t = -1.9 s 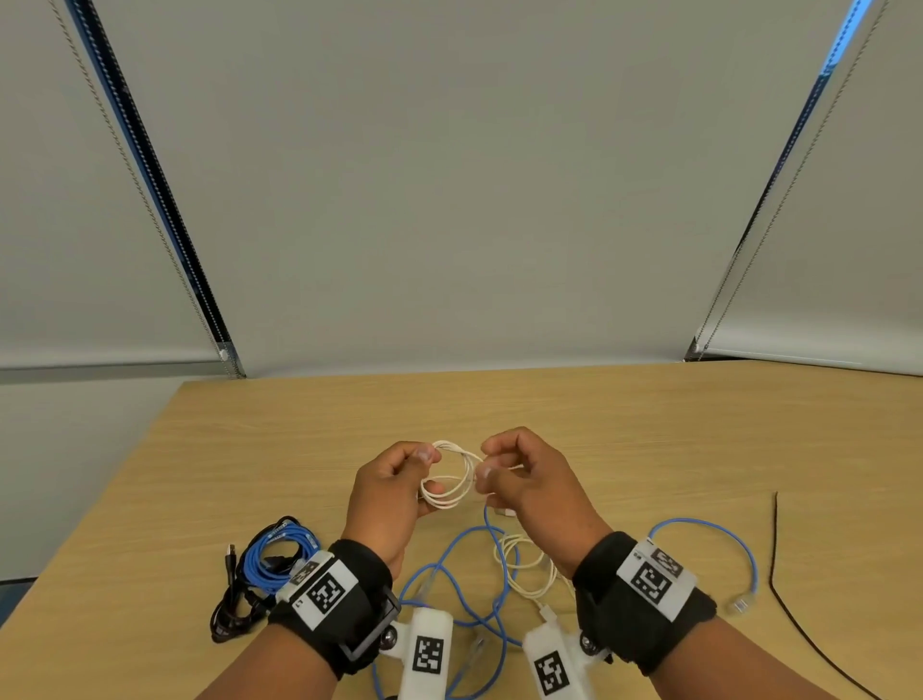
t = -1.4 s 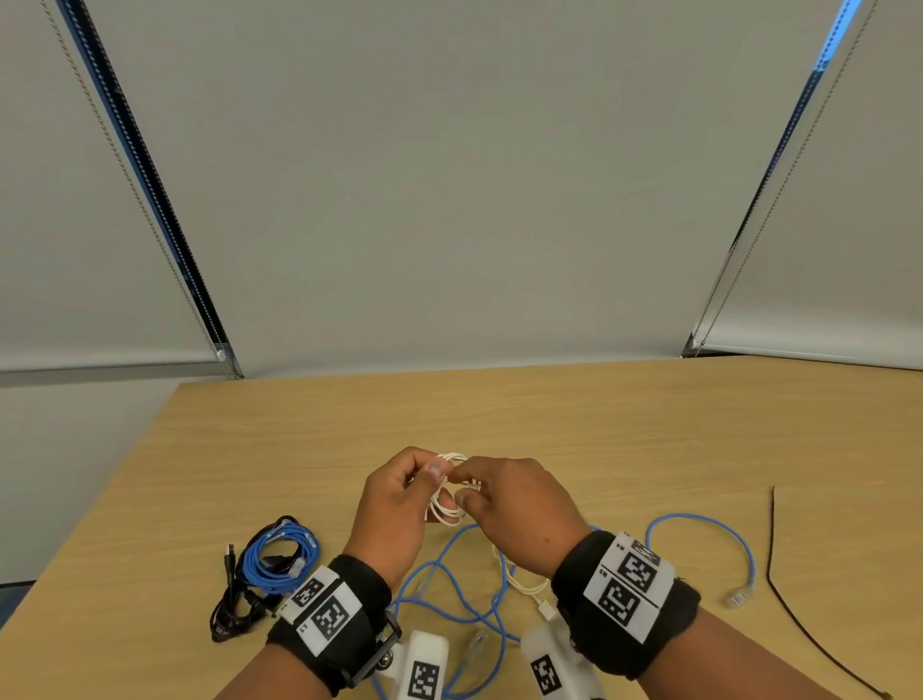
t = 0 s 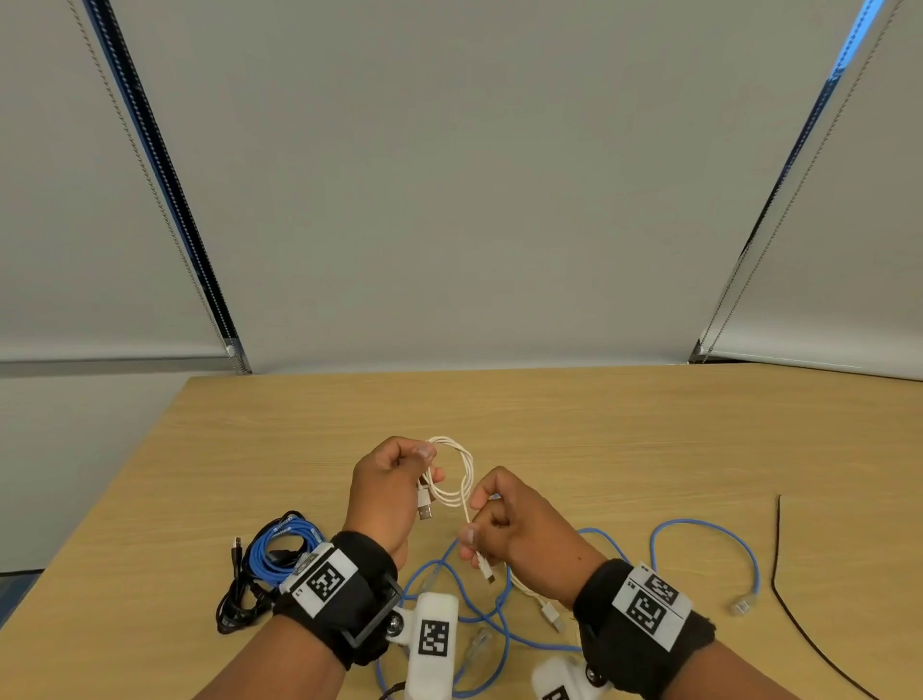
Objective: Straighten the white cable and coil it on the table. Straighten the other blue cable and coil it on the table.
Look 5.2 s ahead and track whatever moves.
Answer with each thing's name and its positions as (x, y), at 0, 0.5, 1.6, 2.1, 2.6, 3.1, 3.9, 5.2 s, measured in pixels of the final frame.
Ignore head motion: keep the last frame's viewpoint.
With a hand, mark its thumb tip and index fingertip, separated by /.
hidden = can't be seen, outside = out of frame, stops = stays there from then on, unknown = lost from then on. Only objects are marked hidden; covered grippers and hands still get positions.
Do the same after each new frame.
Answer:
white USB cable: (450, 473) (469, 475) (437, 485) (316, 519) stops
blue ethernet cable: (464, 585) (464, 585) (464, 585) (464, 585) (347, 620) (410, 490) (499, 446) (497, 415)
left hand: (423, 450)/(434, 458) (452, 478)/(455, 490) (425, 476)/(433, 479) (300, 499)/(322, 499) (287, 500)/(294, 485) (406, 472)/(414, 481) (460, 440)/(473, 455) (437, 441)/(457, 455)
right hand: (463, 530)/(474, 515) (492, 490)/(495, 496) (462, 486)/(454, 487) (450, 546)/(430, 554) (424, 541)/(417, 545) (482, 430)/(480, 436) (499, 431)/(493, 383) (551, 407)/(542, 420)

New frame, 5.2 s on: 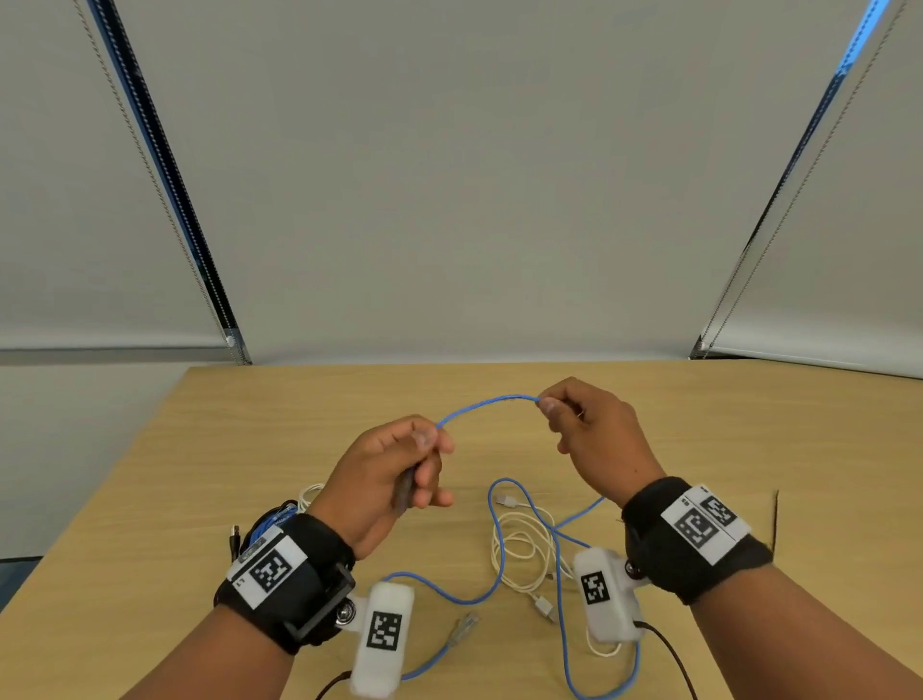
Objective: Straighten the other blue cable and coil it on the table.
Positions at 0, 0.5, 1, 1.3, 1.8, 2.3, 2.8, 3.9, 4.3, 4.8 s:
blue ethernet cable: (490, 401) (435, 454) (490, 424) (471, 426) (412, 432) (479, 458) (425, 389) (510, 453) (432, 358) (459, 423)
left hand: (434, 431)/(454, 445) (379, 372)/(401, 365) (464, 425)/(481, 462) (446, 401)/(450, 436) (388, 358)/(409, 368) (477, 417)/(486, 461) (374, 336)/(402, 367) (472, 395)/(471, 441) (387, 309)/(415, 341) (451, 403)/(459, 432)
right hand: (549, 399)/(540, 412) (454, 515)/(451, 505) (489, 424)/(487, 429) (497, 408)/(487, 417) (463, 490)/(459, 505) (498, 407)/(498, 423) (505, 426)/(490, 444) (510, 395)/(503, 413) (494, 428)/(476, 447) (460, 476)/(468, 482)

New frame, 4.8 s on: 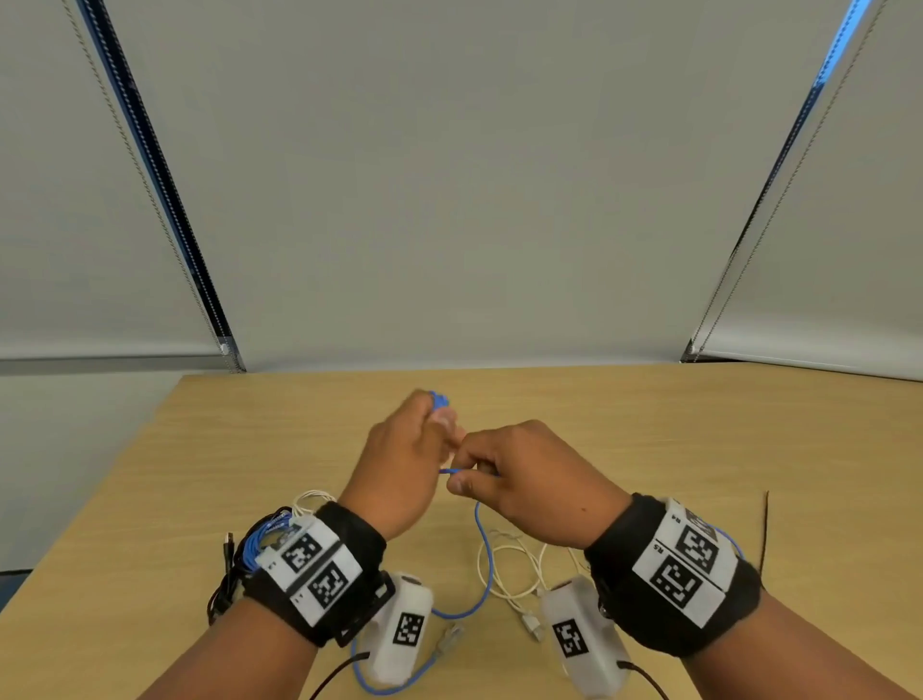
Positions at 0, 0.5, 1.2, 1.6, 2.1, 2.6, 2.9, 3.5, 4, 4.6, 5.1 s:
blue ethernet cable: (443, 426) (468, 515) (467, 500) (471, 548) (468, 486) (458, 464) (446, 473) (448, 474) (455, 468) (460, 496) (457, 511)
left hand: (440, 408)/(449, 437) (461, 456)/(471, 477) (454, 452)/(466, 461) (475, 505)/(467, 532) (451, 444)/(481, 442) (439, 434)/(459, 448) (431, 439)/(441, 450) (421, 442)/(442, 463) (431, 433)/(445, 450) (447, 455)/(466, 453) (449, 474)/(465, 466)
right hand: (449, 480)/(458, 486) (464, 450)/(465, 462) (463, 434)/(473, 454) (480, 447)/(491, 464) (483, 479)/(477, 491) (456, 473)/(446, 468) (470, 444)/(478, 469) (490, 441)/(478, 438) (471, 438)/(472, 457) (472, 476)/(482, 468) (479, 477)/(485, 489)

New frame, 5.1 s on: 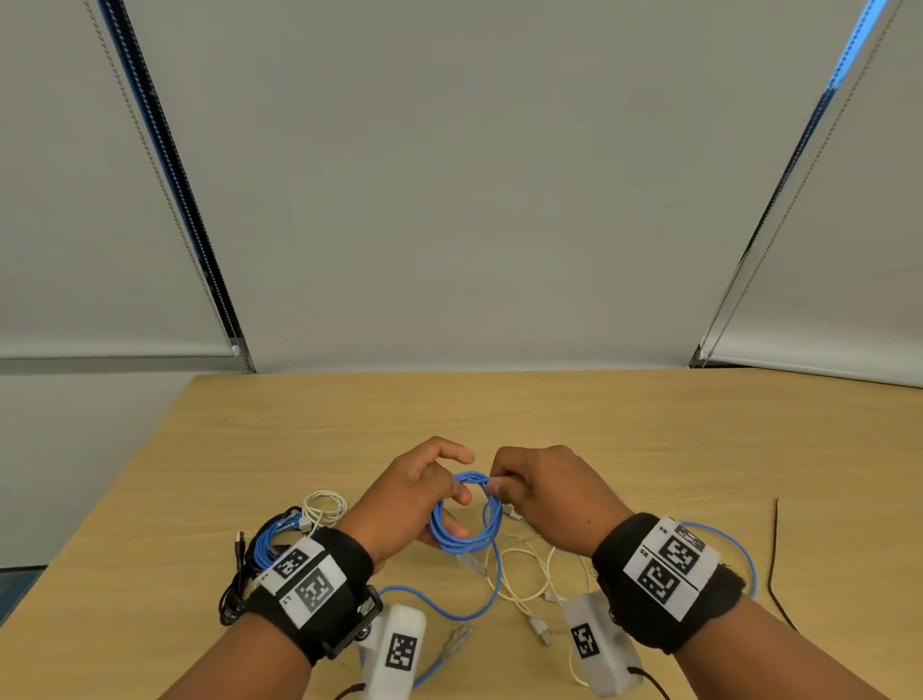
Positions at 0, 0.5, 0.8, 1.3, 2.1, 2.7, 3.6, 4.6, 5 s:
blue ethernet cable: (467, 512) (473, 531) (469, 530) (465, 526) (452, 508) (451, 496) (337, 534) (252, 528) (252, 528)
blue ethernet cable: (498, 577) (498, 577) (498, 577) (498, 577) (498, 577) (498, 577) (498, 577) (377, 479) (434, 418)
left hand: (459, 475)/(476, 468) (461, 474)/(467, 499) (456, 471)/(455, 500) (459, 474)/(460, 505) (449, 458)/(446, 492) (443, 449)/(446, 484) (349, 507)/(363, 513) (371, 482)/(375, 487) (313, 388)/(325, 393)
right hand: (489, 479)/(495, 491) (470, 484)/(477, 488) (471, 478)/(477, 489) (486, 479)/(478, 483) (477, 498)/(466, 481) (479, 482)/(468, 472) (395, 530)/(381, 508) (425, 447)/(424, 451) (506, 437)/(500, 449)

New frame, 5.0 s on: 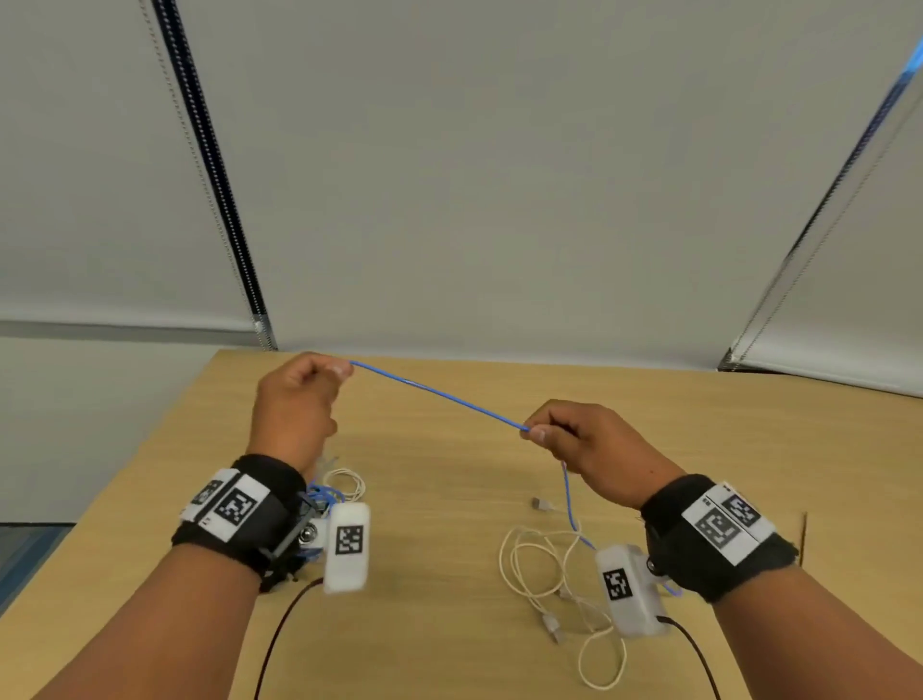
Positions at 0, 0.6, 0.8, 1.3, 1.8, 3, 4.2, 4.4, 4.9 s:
blue ethernet cable: (476, 408) (546, 453) (528, 406) (434, 413) (431, 407) (550, 374) (396, 384) (440, 385) (511, 357)
left hand: (339, 368)/(351, 374) (479, 398)/(490, 421) (429, 364)/(470, 377) (372, 297)/(396, 305) (427, 397)/(426, 441) (509, 364)/(519, 404) (388, 309)/(397, 328) (429, 363)/(440, 393) (458, 305)/(462, 357)
right hand: (533, 430)/(526, 443) (521, 425)/(510, 422) (532, 431)/(529, 442) (442, 505)/(429, 493) (462, 379)/(450, 385) (531, 372)/(527, 388) (448, 441)/(427, 440) (445, 393)/(449, 404) (473, 318)/(485, 348)

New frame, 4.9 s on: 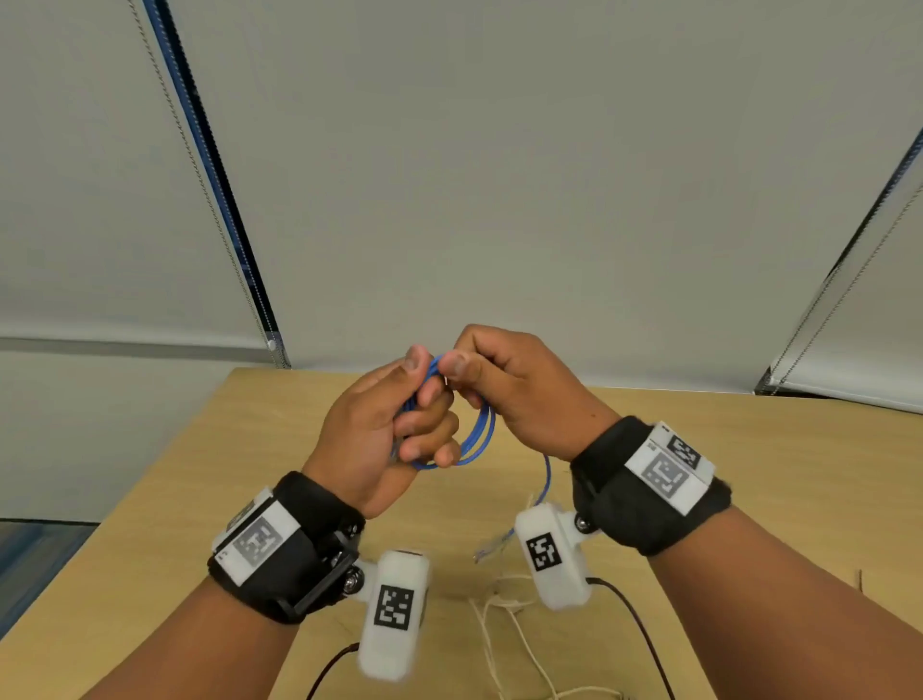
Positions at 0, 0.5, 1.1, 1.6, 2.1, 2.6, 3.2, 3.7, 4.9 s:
blue ethernet cable: (454, 419) (392, 368) (420, 442) (449, 428) (458, 500) (440, 469) (516, 439) (490, 420) (432, 369)
left hand: (423, 344)/(427, 401) (328, 296)/(341, 356) (420, 363)/(429, 388) (348, 384)/(372, 396) (425, 390)/(454, 403) (347, 319)/(370, 329) (478, 414)/(479, 468) (458, 388)/(476, 434) (382, 335)/(410, 365)
right hand: (443, 356)/(459, 388) (459, 360)/(454, 380) (430, 462)/(432, 476) (600, 428)/(595, 442) (447, 442)/(452, 391) (454, 476)/(438, 504) (536, 385)/(528, 413) (530, 396)/(526, 413) (495, 438)/(487, 456)

